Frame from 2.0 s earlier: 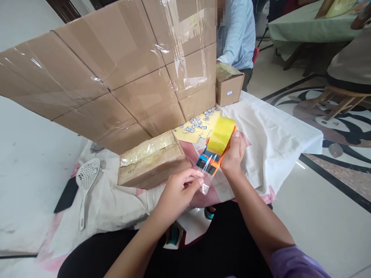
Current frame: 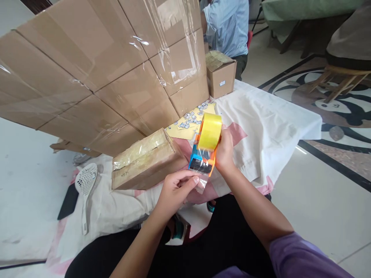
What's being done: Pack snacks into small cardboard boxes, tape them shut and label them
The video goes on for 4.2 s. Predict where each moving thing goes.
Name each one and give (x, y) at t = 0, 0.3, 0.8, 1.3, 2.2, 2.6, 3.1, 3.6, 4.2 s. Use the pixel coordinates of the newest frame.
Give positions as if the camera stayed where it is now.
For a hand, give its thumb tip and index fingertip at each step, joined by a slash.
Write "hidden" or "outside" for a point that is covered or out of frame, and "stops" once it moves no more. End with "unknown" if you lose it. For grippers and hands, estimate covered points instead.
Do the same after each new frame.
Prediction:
orange and blue tape dispenser with yellow roll: (206, 142) (198, 144) (201, 147) (199, 148) (197, 151) stops
strip of clear tape: (201, 184) (195, 184) (195, 187) (192, 187) (186, 189) (185, 184) stops
left hand: (199, 176)/(202, 176) (192, 176)/(195, 177) (192, 179)/(196, 182) (188, 182)/(194, 180) (186, 176)/(186, 190) (185, 172)/(187, 186) (184, 170)/(191, 180) (183, 174)/(187, 185) (183, 172)/(188, 183)
right hand: (225, 120)/(209, 133) (213, 136)/(198, 132) (218, 138)/(202, 136) unknown

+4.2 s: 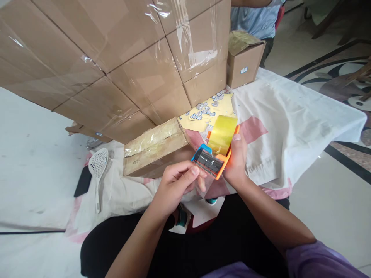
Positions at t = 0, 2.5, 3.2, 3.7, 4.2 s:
orange and blue tape dispenser with yellow roll: (218, 145) (234, 120) (223, 129) stops
strip of clear tape: (203, 179) (142, 174) (75, 213) (118, 163) (130, 158)
left hand: (200, 166)/(204, 178) (133, 178)/(141, 159) (77, 210)/(43, 162) (91, 163)/(94, 158) (130, 159)/(131, 157)
right hand: (237, 134)/(220, 133) (234, 124)/(242, 115) (65, 224)/(74, 233) (114, 160)/(125, 161) (129, 156)/(133, 157)

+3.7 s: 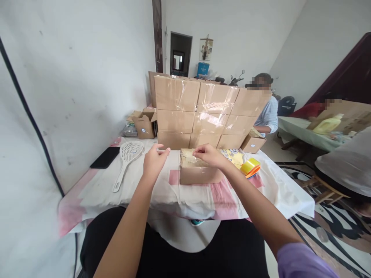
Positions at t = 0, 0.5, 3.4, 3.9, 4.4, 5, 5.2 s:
small cardboard box with taped top: (200, 168) (200, 168) (200, 166) (199, 166) (194, 166) (189, 165) (190, 169)
small blue and white label sticker: hidden hidden hidden (232, 150) (230, 143) (224, 170) (223, 173)
left hand: (168, 149)/(163, 146) (185, 159)/(180, 158) (184, 155)/(177, 163) (184, 155)/(178, 163) unknown
right hand: (193, 154)/(194, 158) (189, 156)/(189, 159) (230, 151)/(232, 151) (230, 149)/(231, 149) (232, 143)/(231, 147) (225, 170)/(224, 172) (224, 172)/(223, 174)

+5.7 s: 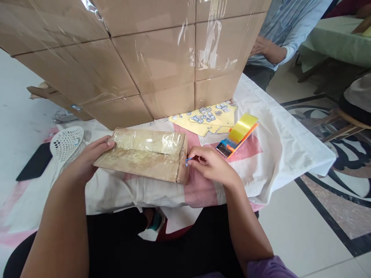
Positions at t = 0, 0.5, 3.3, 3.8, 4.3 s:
small cardboard box with taped top: (146, 156) (147, 154) (254, 72) stops
small cardboard box with torn flaps: (63, 100) (63, 100) (63, 100) (56, 93) outside
left hand: (116, 142)/(121, 138) (119, 142)/(121, 141) (104, 130)/(103, 130) (78, 94)/(74, 93) outside
right hand: (190, 162)/(191, 166) (186, 158)/(196, 161) (259, 147)/(264, 137) unknown

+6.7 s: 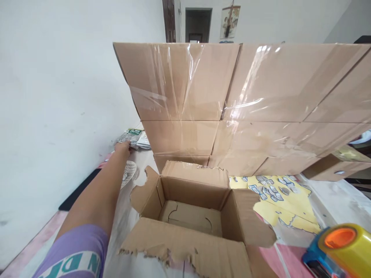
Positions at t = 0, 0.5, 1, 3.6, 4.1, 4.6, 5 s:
small cardboard box with torn flaps: (194, 216) (193, 231) (199, 275) outside outside outside outside
green and clear snack bag: hidden (39, 122) (166, 180) (193, 243) stops
right hand: (222, 256)/(215, 238) (219, 264)/(217, 216) (222, 268)/(225, 219) unknown

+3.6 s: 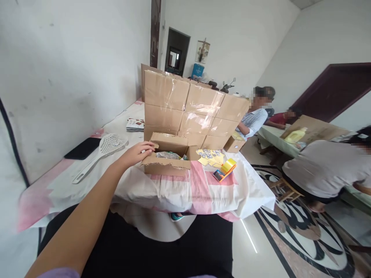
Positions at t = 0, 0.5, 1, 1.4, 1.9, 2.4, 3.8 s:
orange and blue tape dispenser with yellow roll: (225, 170) (225, 170) (225, 170) (225, 170) (225, 170) (225, 170) (218, 173)
small cardboard box with torn flaps: (167, 158) (167, 158) (167, 158) (167, 154) (170, 155) (170, 155) (174, 155)
left hand: (153, 149)/(156, 152) (153, 151)/(156, 151) (145, 151)/(153, 144) (156, 160)/(160, 148) (160, 149)/(152, 136) (161, 148)/(150, 132) (175, 158)/(173, 152)

